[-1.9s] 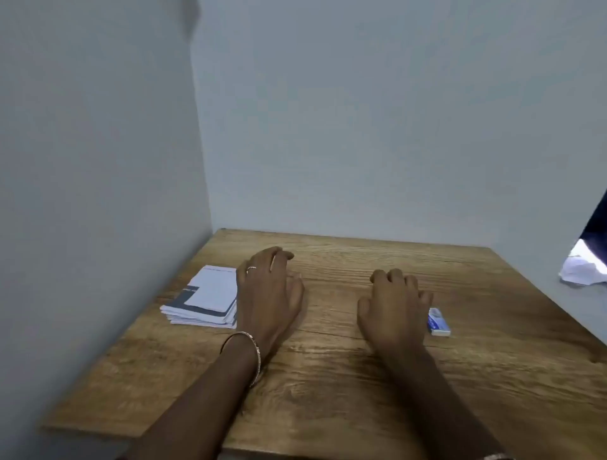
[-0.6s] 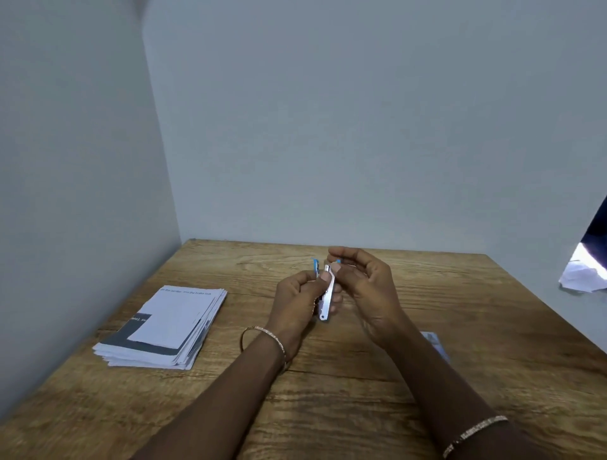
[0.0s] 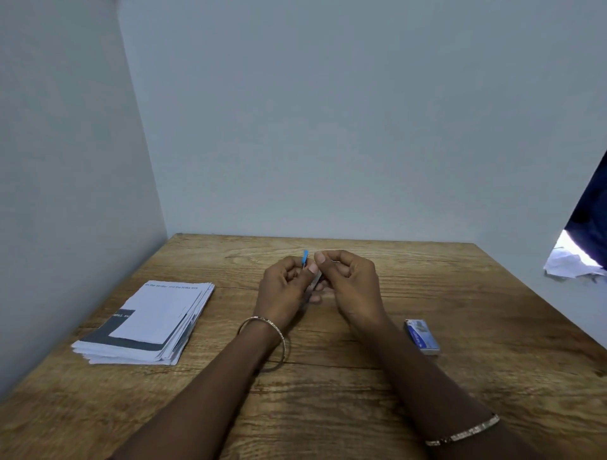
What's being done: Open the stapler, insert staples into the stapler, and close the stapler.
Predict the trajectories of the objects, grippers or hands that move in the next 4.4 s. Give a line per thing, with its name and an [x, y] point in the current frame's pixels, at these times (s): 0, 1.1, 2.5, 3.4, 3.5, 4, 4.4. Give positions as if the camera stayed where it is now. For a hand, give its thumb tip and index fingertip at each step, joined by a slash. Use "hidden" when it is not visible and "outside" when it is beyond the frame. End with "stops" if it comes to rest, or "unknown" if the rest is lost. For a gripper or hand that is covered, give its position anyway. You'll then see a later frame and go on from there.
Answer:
blue and silver stapler: [311, 276] [295, 282] [309, 312] [307, 309] [307, 309] stops
left hand: [316, 266]/[316, 269] [274, 251]/[288, 257] [293, 260]/[316, 259] [298, 259]/[319, 262] [302, 259]/[321, 262] [298, 255]/[316, 250] [294, 257]/[309, 254]
right hand: [319, 255]/[315, 258] [317, 251]/[315, 255] [305, 272]/[300, 268] [303, 282]/[306, 270] [305, 286]/[312, 270] [303, 285]/[313, 274] [298, 282]/[301, 267]

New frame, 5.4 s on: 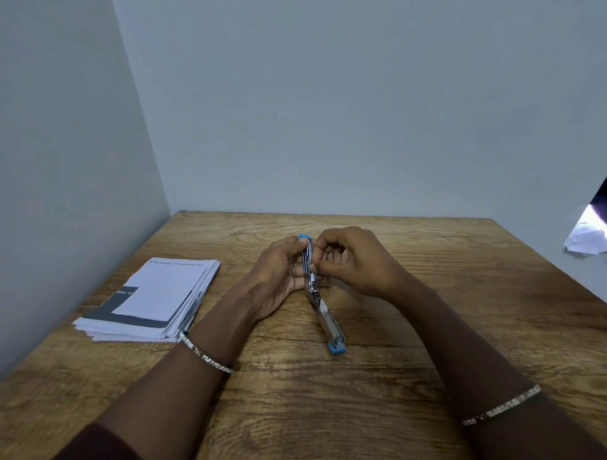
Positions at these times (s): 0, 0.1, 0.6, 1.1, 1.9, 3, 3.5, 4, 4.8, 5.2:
blue and silver stapler: [315, 295] [314, 294] [319, 297] [315, 295] [310, 298] [298, 290] [290, 287] stops
small blue staple box: [442, 313] [442, 313] [442, 313] [442, 313] [366, 245] [327, 240] [321, 228] [318, 231] [322, 236] [325, 237]
short leftover piece of staples: [312, 267] [314, 265] [396, 280] stops
left hand: [305, 243]/[321, 247] [303, 243]/[322, 246] [317, 239]/[337, 245] [312, 236]/[335, 243] [320, 237]/[337, 244] [313, 234]/[313, 240] [309, 229]/[307, 226] [308, 232]/[304, 215] [315, 240]/[313, 225] [317, 239]/[315, 225]
right hand: [316, 267]/[314, 266] [316, 267]/[317, 265] [403, 276]/[400, 278] [412, 276]/[418, 259] [353, 266]/[358, 228] [332, 254]/[339, 238] [329, 256]/[339, 234] [338, 256]/[345, 237] [352, 250]/[342, 241] [343, 258]/[345, 249]

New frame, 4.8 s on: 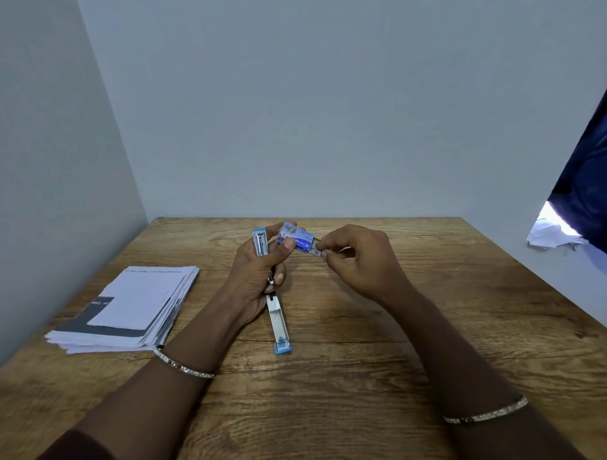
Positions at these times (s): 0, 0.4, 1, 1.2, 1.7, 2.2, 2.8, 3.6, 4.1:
blue and silver stapler: [271, 291] [271, 292] [272, 292] [272, 293] [271, 293] [274, 294] [280, 301] [286, 302] [299, 303]
small blue staple box: [299, 239] [302, 240] [302, 241] [303, 242] [300, 240] [304, 242] [315, 250] [387, 292] [376, 294]
strip of new staples: hidden hidden [318, 249] [320, 250] [342, 227] [324, 244] hidden hidden [311, 242]
left hand: [293, 243]/[291, 229] [295, 243]/[293, 229] [295, 244]/[294, 233] [296, 244]/[294, 233] [293, 239]/[290, 234] [296, 239]/[291, 235] [313, 251]/[306, 236] [284, 239]/[305, 254] [290, 240]/[312, 249]
right hand: [328, 251]/[319, 244] [320, 259]/[322, 251] [319, 257]/[321, 255] [322, 255]/[322, 255] [345, 226]/[342, 230] [327, 239]/[324, 242] [324, 248]/[321, 251] [391, 279]/[389, 281] [317, 242]/[315, 241]

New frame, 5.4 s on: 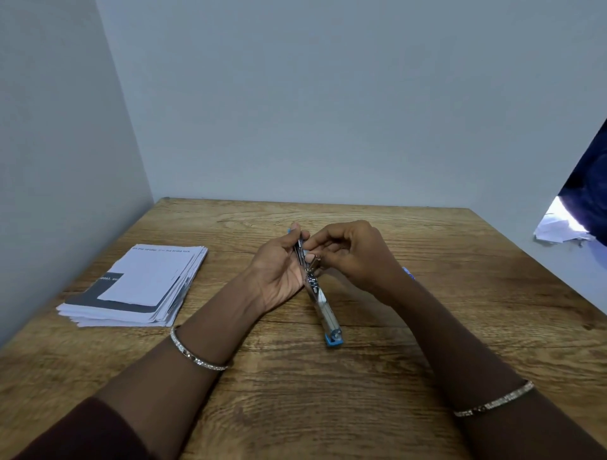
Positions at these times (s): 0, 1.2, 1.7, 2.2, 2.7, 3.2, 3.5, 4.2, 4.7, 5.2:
blue and silver stapler: [314, 287] [313, 287] [308, 287] [306, 287] [299, 287] [299, 284] [301, 283] [289, 265] [300, 242] [311, 239]
left hand: [300, 228]/[310, 239] [298, 228]/[315, 237] [303, 232]/[330, 240] [307, 235]/[335, 243] [311, 242]/[337, 253] [305, 238]/[331, 245] [301, 233]/[333, 238] [272, 222]/[295, 217] [291, 218]/[312, 215] [327, 218]/[332, 208]
right hand: [313, 255]/[309, 248] [334, 247]/[306, 251] [334, 244]/[307, 244] [329, 249]/[308, 249] [334, 244]/[312, 236] [298, 269]/[301, 246] [299, 242]/[304, 245] [298, 280]/[279, 245] [296, 237]/[305, 235] [312, 230]/[298, 244]

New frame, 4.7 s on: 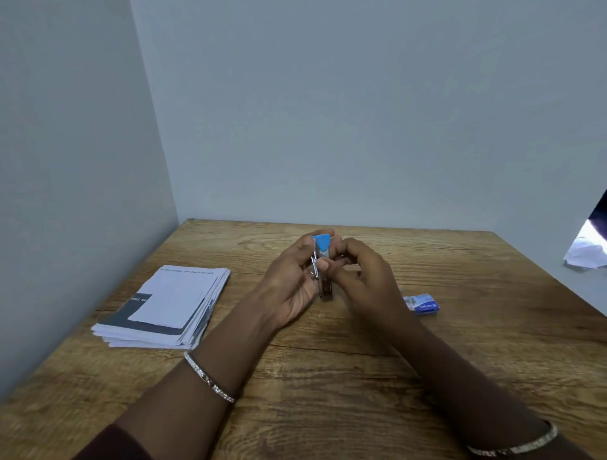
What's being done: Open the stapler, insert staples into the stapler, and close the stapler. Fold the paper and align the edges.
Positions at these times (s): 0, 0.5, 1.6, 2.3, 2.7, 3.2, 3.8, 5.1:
blue and silver stapler: [322, 267] [333, 265] [355, 285] [365, 298] stops
small white paper sheet: [173, 298] [173, 298] [173, 298] [173, 298] [149, 317] [148, 271] [343, 237] [357, 258]
left hand: [312, 243]/[333, 240] [349, 245]/[353, 234] [302, 238]/[314, 245] [216, 284]/[210, 278] [190, 324]/[147, 330] [173, 296]/[152, 289] [337, 249]/[326, 251] [340, 253]/[340, 241]
right hand: [318, 263]/[326, 261] [333, 256]/[319, 269] [343, 282]/[365, 280] [279, 294]/[276, 288] [249, 304]/[244, 305] [260, 299]/[253, 303] [355, 235]/[350, 234] [357, 263]/[358, 242]

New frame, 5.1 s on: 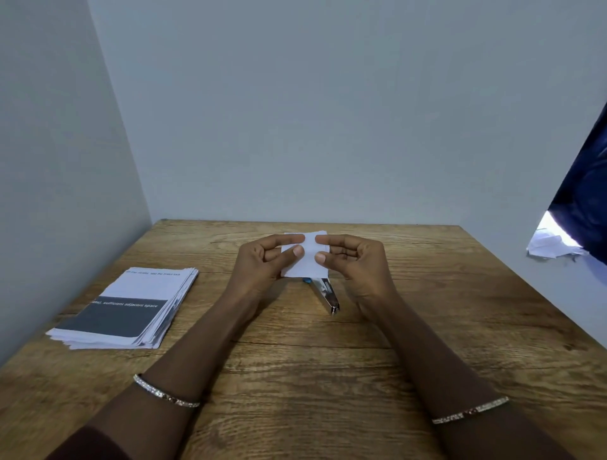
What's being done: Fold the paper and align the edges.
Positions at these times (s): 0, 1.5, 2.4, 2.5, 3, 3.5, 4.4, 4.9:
small white paper sheet: [305, 255] [308, 262] [313, 268] [312, 269] [307, 279] [321, 269] [325, 252] [312, 266]
left hand: [300, 250]/[301, 238] [300, 248]/[298, 250] [308, 250]/[310, 254] [307, 251]/[309, 255] [306, 251]/[306, 259] [307, 259]/[310, 268] [302, 252]/[304, 253] [301, 246]/[302, 246]
right hand: [318, 259]/[320, 239] [323, 248]/[322, 243] [324, 249]/[321, 247] [324, 249]/[319, 248] [319, 250]/[312, 252] [333, 242]/[328, 247] [325, 242]/[326, 236] [313, 250]/[308, 246]

